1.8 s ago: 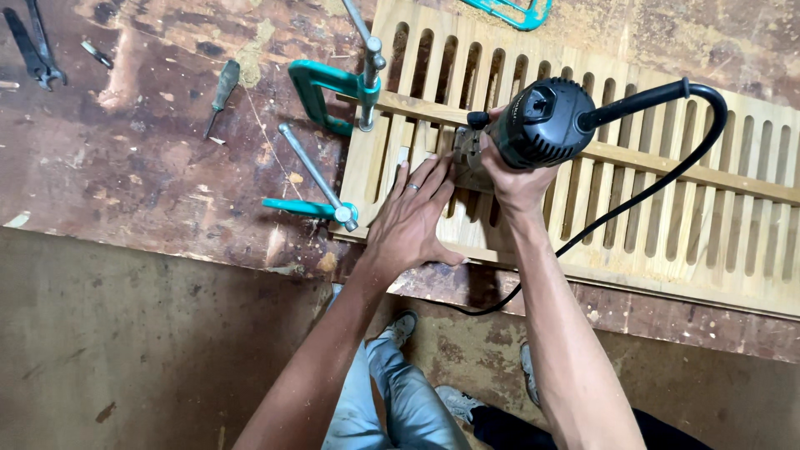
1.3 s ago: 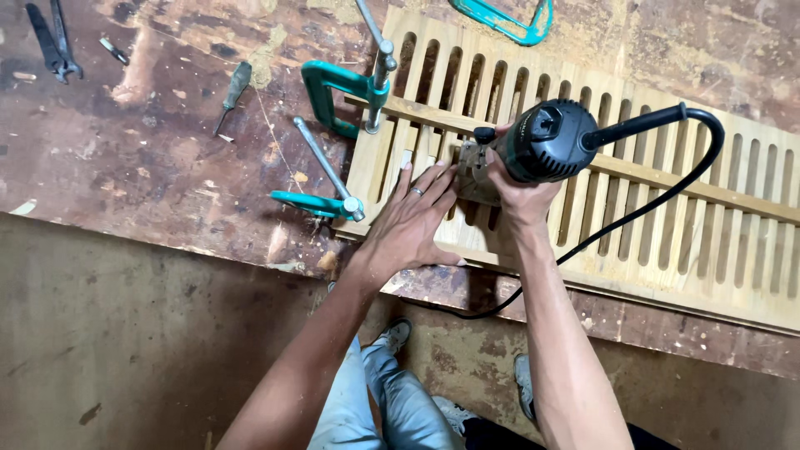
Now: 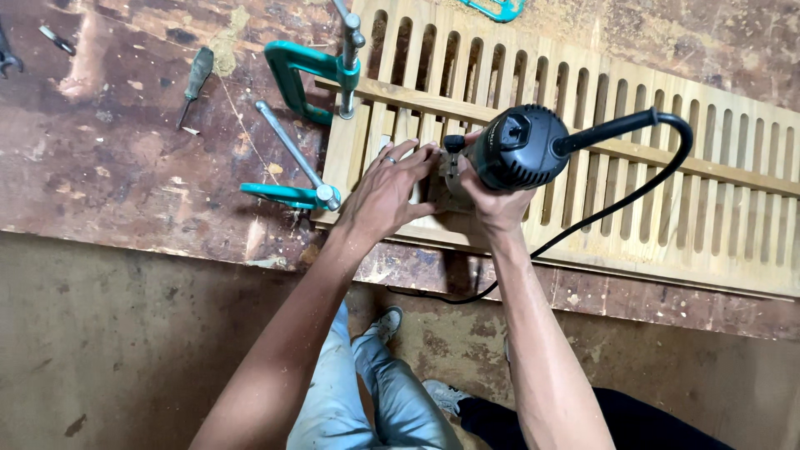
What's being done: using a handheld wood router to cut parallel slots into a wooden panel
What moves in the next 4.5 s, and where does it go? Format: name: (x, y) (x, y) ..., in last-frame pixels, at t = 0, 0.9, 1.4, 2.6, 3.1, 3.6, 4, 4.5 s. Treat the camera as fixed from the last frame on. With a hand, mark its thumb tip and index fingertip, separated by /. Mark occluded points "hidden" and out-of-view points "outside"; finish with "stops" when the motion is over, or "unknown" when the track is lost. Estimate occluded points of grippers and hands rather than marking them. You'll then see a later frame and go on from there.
black and teal handheld wood router: (505, 156) (507, 86) (520, 87) (540, 117) (535, 154) (535, 153) (535, 151) (539, 137)
left hand: (441, 211)/(440, 159) (459, 179)/(435, 143) (479, 180)/(455, 152) (480, 200)/(466, 153) (463, 208)/(460, 157) (464, 206)/(463, 152) (462, 199)/(461, 148) (464, 186)/(462, 138)
right hand: (453, 157)/(471, 141) (477, 79)/(490, 69) (493, 80)/(499, 86) (509, 114)/(525, 97) (490, 150)/(504, 139) (486, 151)/(503, 139) (485, 144)/(502, 131) (486, 130)/(506, 117)

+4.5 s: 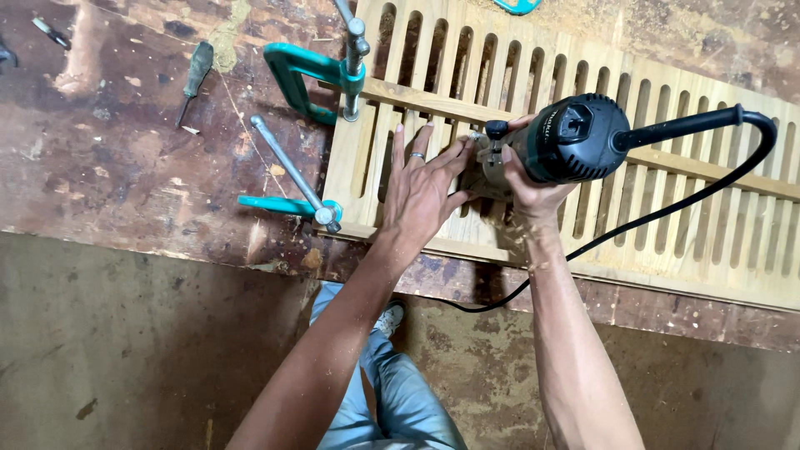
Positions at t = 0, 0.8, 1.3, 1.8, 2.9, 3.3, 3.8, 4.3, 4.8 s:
black and teal handheld wood router: (552, 148) (556, 136) (555, 171) (543, 203) (545, 199) (541, 224) (541, 217) (539, 205) (547, 153)
left hand: (471, 195)/(470, 144) (474, 186)/(476, 152) (500, 259)/(476, 175) (473, 266)/(468, 199) (466, 270)/(467, 183) (464, 267)/(471, 189) (462, 265)/(471, 185) (464, 261)/(465, 182) (466, 263)/(465, 180)
right hand: (496, 140)/(519, 126) (499, 138)/(532, 111) (500, 172)/(543, 146) (497, 200)/(534, 174) (496, 198)/(536, 169) (491, 216)/(531, 189) (488, 214)/(530, 186) (489, 198)/(534, 170) (493, 153)/(549, 123)

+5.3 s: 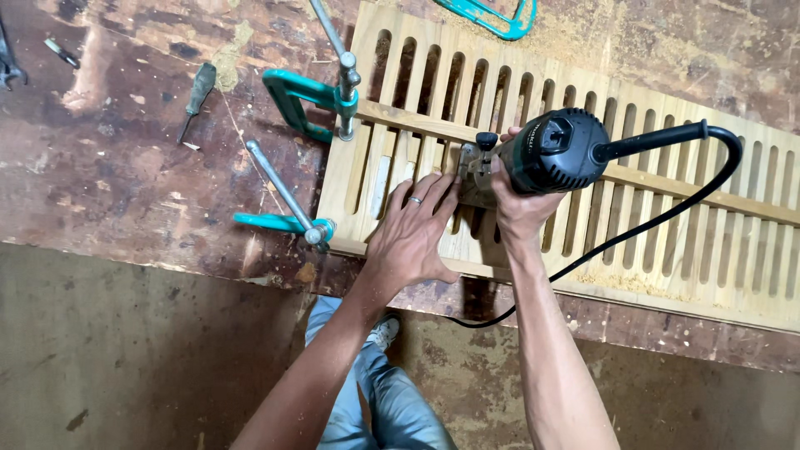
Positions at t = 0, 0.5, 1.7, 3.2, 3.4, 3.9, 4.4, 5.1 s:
black and teal handheld wood router: (534, 159) (542, 163) (532, 217) (528, 201) (530, 186) (536, 160) (543, 162) (536, 205)
left hand: (458, 280)/(457, 192) (460, 278)/(462, 195) (461, 279)/(459, 206) (458, 242)/(458, 207) (456, 221)/(460, 194) (456, 197)/(459, 180) (462, 202)/(464, 183) (463, 241)/(467, 215)
right hand: (486, 158)/(547, 125) (487, 171)/(524, 136) (485, 217)/(516, 190) (481, 201)/(515, 177) (482, 185)/(516, 161) (489, 162)/(523, 137) (495, 167)/(525, 139) (489, 211)/(516, 190)

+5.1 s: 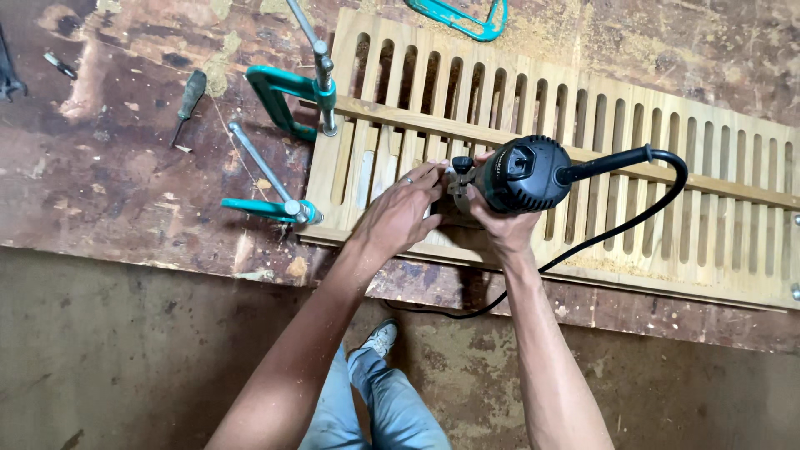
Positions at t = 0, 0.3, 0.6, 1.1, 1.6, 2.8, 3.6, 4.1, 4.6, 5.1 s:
black and teal handheld wood router: (506, 180) (504, 199) (502, 205) (501, 209) (498, 210) (507, 138) (501, 99) (523, 108) (531, 127) (539, 160)
left hand: (441, 219)/(444, 196) (439, 233)/(442, 206) (439, 229)/(441, 211) (431, 222)/(438, 218) (426, 234)/(431, 217) (449, 216)/(441, 183) (461, 185)/(441, 163) (486, 191)/(461, 172) (483, 210)/(467, 177) (475, 230)/(469, 189)
right hand: (462, 186)/(484, 164) (460, 202)/(481, 179) (459, 207)/(479, 186) (457, 209)/(479, 187) (457, 207)/(478, 189) (470, 134)/(479, 128) (472, 86)/(498, 82) (496, 95)/(503, 95) (506, 113)/(516, 110) (497, 155)/(511, 147)

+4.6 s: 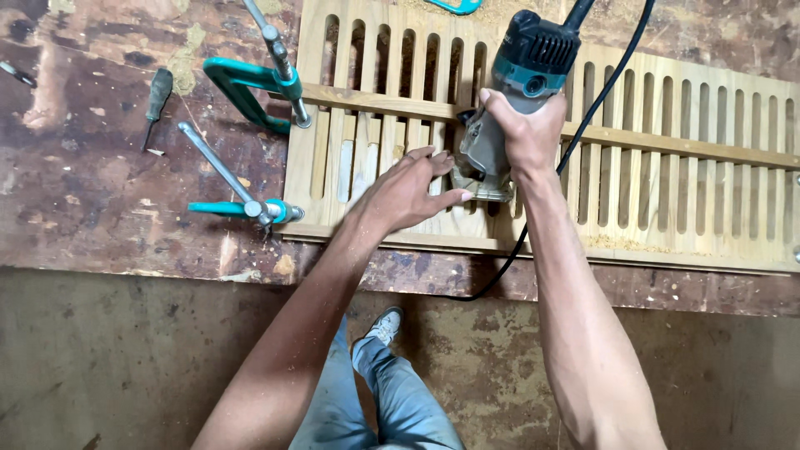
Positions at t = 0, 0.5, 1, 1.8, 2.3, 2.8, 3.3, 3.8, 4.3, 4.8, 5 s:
black and teal handheld wood router: (514, 103) (523, 137) (517, 160) (517, 161) (515, 154) (515, 140) (520, 132) (521, 128) (524, 129) (525, 145) (525, 151)
left hand: (469, 194)/(452, 160) (462, 216)/(453, 173) (452, 218)/(450, 177) (449, 211)/(447, 174) (448, 206)/(446, 170) (448, 196)/(446, 160) (447, 188)/(447, 161) (449, 186)/(447, 163) (476, 220)/(452, 169) (467, 261)/(450, 177) (465, 259)/(451, 176)
right hand: (486, 90)/(497, 85) (478, 136)/(492, 126) (472, 158)/(489, 146) (469, 159)/(492, 142) (469, 150)/(491, 132) (471, 136)/(488, 120) (467, 130)/(501, 107) (464, 127)/(507, 100) (475, 137)/(501, 106) (473, 151)/(503, 124) (473, 159)/(504, 131)

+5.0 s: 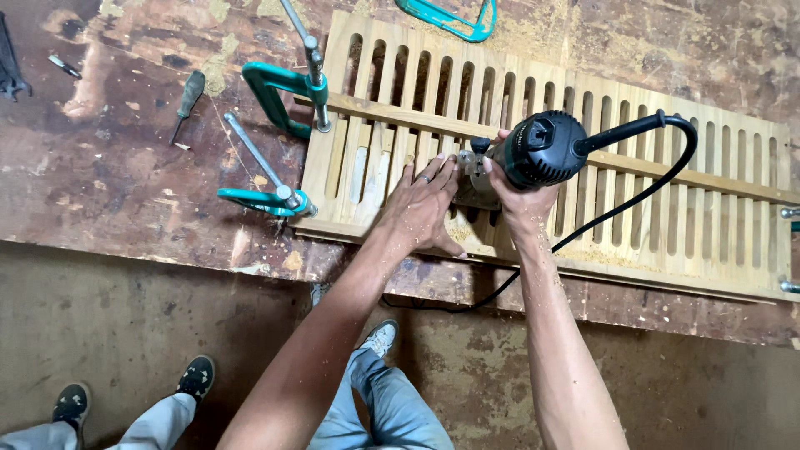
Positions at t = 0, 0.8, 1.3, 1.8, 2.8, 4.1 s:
black and teal handheld wood router: (525, 157) (525, 174) (524, 192) (522, 174) (523, 182) (519, 205)
left hand: (465, 258)/(456, 182) (466, 255)/(457, 194) (466, 255)/(453, 205) (481, 283)/(487, 256) (469, 260)/(460, 184) (462, 258)/(457, 186)
right hand: (478, 163)/(507, 139) (477, 176)/(506, 153) (480, 192)/(509, 167) (480, 177)/(508, 154) (476, 191)/(507, 166) (475, 205)/(510, 180)

